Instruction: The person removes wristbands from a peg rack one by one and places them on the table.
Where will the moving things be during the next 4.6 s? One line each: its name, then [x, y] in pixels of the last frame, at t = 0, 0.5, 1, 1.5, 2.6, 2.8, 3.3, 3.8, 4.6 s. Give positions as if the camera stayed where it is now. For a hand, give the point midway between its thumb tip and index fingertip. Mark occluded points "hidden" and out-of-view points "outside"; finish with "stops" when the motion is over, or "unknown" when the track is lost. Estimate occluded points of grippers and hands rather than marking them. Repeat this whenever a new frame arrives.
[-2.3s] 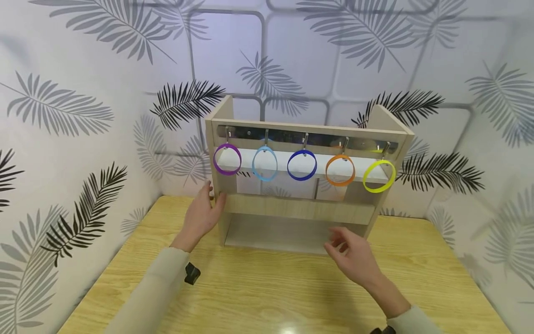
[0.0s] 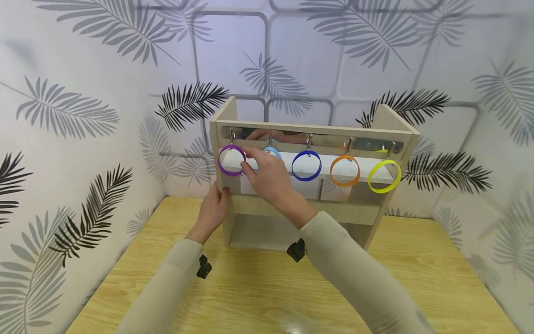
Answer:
purple wristband: [232, 161] [230, 162] [231, 163] [232, 171] [275, 237] [275, 244] [268, 267] [260, 272] [253, 272]
right hand: [245, 158] [243, 156] [244, 158] [246, 158] [277, 218] [277, 226] [271, 245] [265, 250] [261, 251]

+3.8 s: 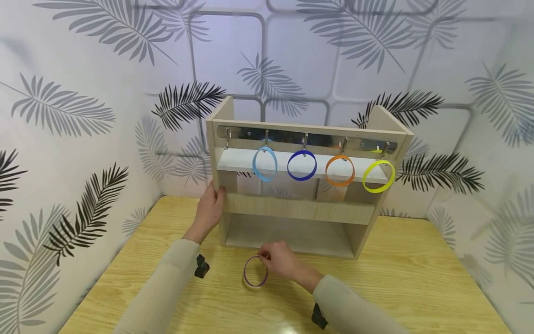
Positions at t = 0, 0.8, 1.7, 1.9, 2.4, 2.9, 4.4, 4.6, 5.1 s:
right hand: [261, 250] [257, 251] [260, 249] [262, 245] [269, 231] [279, 212] [274, 160] stops

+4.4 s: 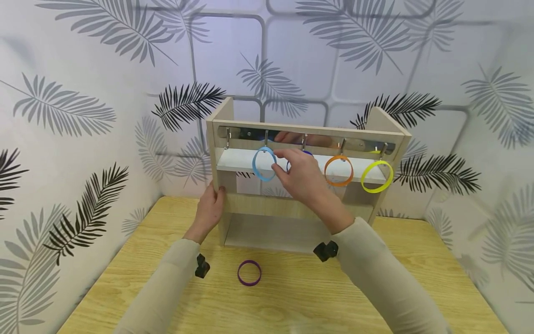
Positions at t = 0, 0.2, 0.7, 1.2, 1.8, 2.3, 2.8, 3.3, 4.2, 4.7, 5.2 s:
light blue wristband: [264, 164] [265, 164] [265, 164] [266, 165] [264, 166] [265, 174] [271, 186] [279, 203] [288, 240] [288, 256] [285, 268]
right hand: [274, 160] [273, 159] [272, 159] [272, 159] [272, 156] [273, 161] [278, 175] [284, 190] [289, 224] [287, 239] [286, 248]

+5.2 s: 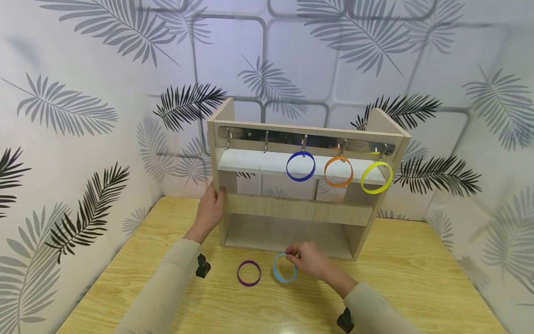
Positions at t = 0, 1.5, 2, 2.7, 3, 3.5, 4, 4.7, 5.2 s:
right hand: [286, 248] [281, 254] [283, 245] [295, 217] [305, 202] [313, 179] [313, 167] [310, 159] [307, 160]

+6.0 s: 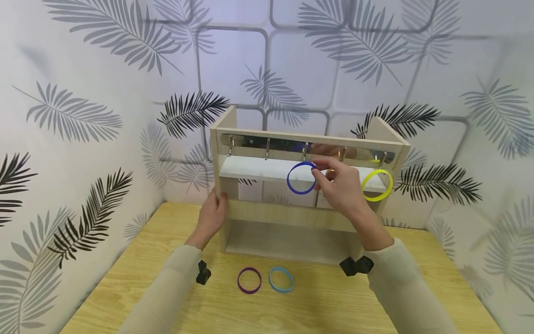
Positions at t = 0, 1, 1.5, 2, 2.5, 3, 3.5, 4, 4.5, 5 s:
dark blue wristband: [302, 178] [309, 233] [314, 261] [318, 281] [319, 287] stops
right hand: [310, 167] [315, 218] [317, 243] [322, 261] [321, 267] [318, 268] [317, 267] [319, 266] [324, 252] [328, 242]

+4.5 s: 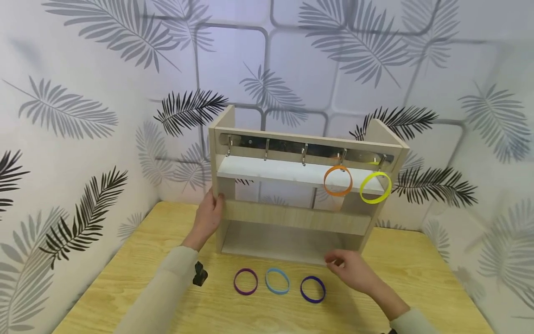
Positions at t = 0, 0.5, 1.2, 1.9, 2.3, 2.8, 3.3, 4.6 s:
right hand: [322, 254] [326, 244] [339, 217] [349, 188] [347, 178] [344, 174] stops

